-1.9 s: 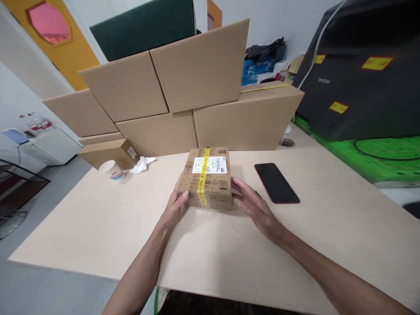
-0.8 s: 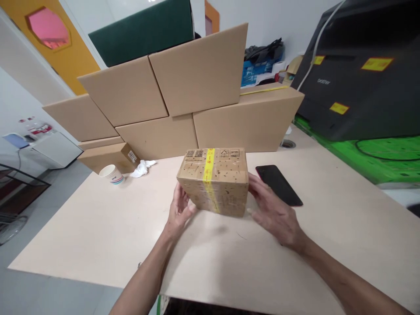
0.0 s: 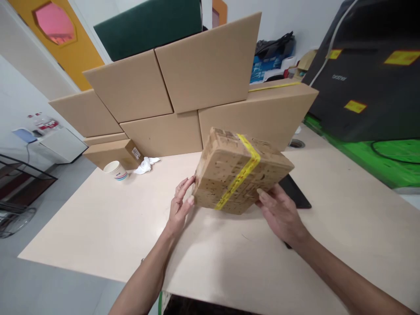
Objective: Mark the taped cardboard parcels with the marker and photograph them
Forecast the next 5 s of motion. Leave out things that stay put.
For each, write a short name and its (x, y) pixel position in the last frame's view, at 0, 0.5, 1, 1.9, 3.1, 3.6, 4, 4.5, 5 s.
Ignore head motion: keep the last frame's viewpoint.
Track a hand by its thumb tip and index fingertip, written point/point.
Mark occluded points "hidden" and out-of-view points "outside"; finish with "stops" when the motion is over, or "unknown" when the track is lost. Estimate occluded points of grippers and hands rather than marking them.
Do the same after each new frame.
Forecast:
cardboard parcel with yellow tape: (239, 171) (219, 180) (214, 188) (216, 182) (219, 186) (220, 183) (223, 182) (221, 182) (224, 189)
left hand: (192, 198)/(193, 180) (191, 208)/(183, 176) (184, 209)/(177, 175) (179, 189)/(192, 174) (212, 217)/(205, 185) (200, 197)/(179, 171) (189, 205)/(178, 172) (202, 213)/(176, 169) (204, 217)/(184, 171)
right hand: (261, 191)/(255, 177) (257, 192)/(244, 183) (269, 207)/(260, 178) (259, 198)/(247, 179) unknown

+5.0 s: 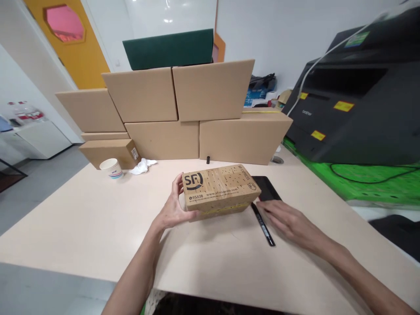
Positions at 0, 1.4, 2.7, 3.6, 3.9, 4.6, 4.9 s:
cardboard parcel with yellow tape: (220, 190) (217, 184) (219, 185) (219, 185) (219, 185) (215, 182) (213, 182)
black marker pen: (263, 224) (246, 206) (242, 201) (235, 198) (230, 198) (237, 233) (236, 231)
left hand: (201, 214)/(184, 172) (203, 213)/(182, 172) (205, 215)/(184, 174) (204, 214)/(183, 174) (204, 214)/(183, 174) (202, 208)/(179, 170) (200, 203)/(177, 169)
right hand: (266, 212)/(253, 206) (223, 200)/(221, 201) (223, 195)/(223, 202) (220, 192)/(219, 197) (218, 193)/(217, 196) (244, 218)/(237, 227) (241, 217)/(237, 227)

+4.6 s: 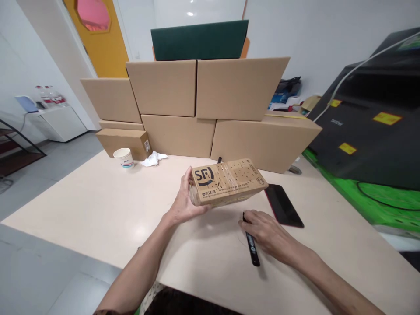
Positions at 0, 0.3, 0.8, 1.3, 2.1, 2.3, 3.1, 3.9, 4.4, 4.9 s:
cardboard parcel with yellow tape: (227, 183) (225, 183) (223, 184) (227, 188) (219, 184) (213, 179) (218, 170) (225, 181) (227, 178) (226, 171)
black marker pen: (251, 240) (248, 238) (261, 236) stops
left hand: (211, 208)/(191, 166) (209, 202)/(189, 164) (208, 203)/(186, 165) (186, 179)/(190, 168) (165, 176)/(181, 165) (162, 177)/(178, 161) (188, 177)/(179, 164) (191, 188)/(188, 166) (201, 190)/(180, 165) (202, 197)/(192, 167)
right hand: (254, 224)/(245, 233) (249, 224)/(243, 232) (269, 200)/(265, 194) (263, 184)/(249, 174) (283, 189)/(250, 177) (281, 194)/(247, 179) (262, 198)/(249, 181) (278, 197)/(267, 179) (258, 200)/(254, 179) (259, 196)/(251, 185)

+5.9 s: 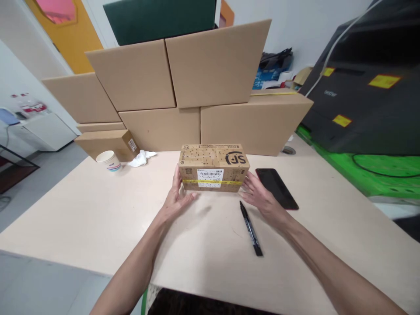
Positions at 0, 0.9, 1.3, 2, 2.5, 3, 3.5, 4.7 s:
cardboard parcel with yellow tape: (213, 167) (216, 179) (218, 177) (221, 178) (220, 179) (219, 176) (219, 176) (221, 179)
black marker pen: (251, 228) (251, 228) (251, 228) (251, 228) (251, 228) (247, 229) (261, 228) (252, 195)
left hand: (196, 194)/(179, 164) (186, 188)/(180, 166) (197, 199)/(175, 164) (202, 206)/(180, 168) (200, 202)/(182, 162) stops
right hand: (242, 193)/(240, 169) (270, 183)/(263, 164) (262, 185)/(256, 167) (259, 183)/(258, 166) (260, 181)/(258, 165) (259, 222)/(236, 221) (252, 224)/(253, 230) (231, 179)/(227, 184)

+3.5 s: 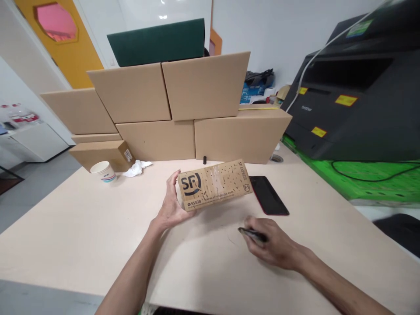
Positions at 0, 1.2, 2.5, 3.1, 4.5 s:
cardboard parcel with yellow tape: (214, 185) (216, 188) (217, 188) (203, 193) (209, 176)
black marker pen: (254, 234) (243, 200) (237, 233) (235, 236) (235, 236)
left hand: (197, 208)/(178, 171) (197, 211)/(181, 174) (196, 212)/(180, 175) (165, 183)/(169, 172) unknown
right hand: (247, 231)/(248, 237) (225, 187)/(221, 192) (242, 219)/(224, 216) (235, 192)/(228, 178) (239, 192)/(234, 175)

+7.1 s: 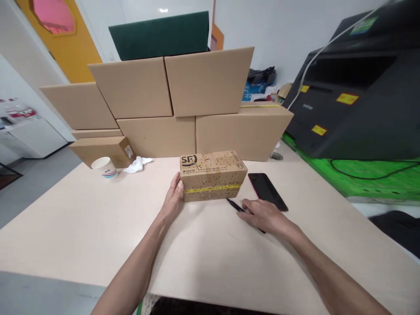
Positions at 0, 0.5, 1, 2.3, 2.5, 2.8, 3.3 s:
black smartphone with red edge: (267, 192) (267, 192) (265, 190) (224, 195) (221, 193) (218, 191) (213, 190)
right hand: (241, 211)/(245, 214) (245, 201)/(246, 204) (255, 192)/(271, 180) (237, 192)/(239, 176) (232, 190)/(235, 174) (229, 186)/(232, 172) (224, 183)/(227, 171)

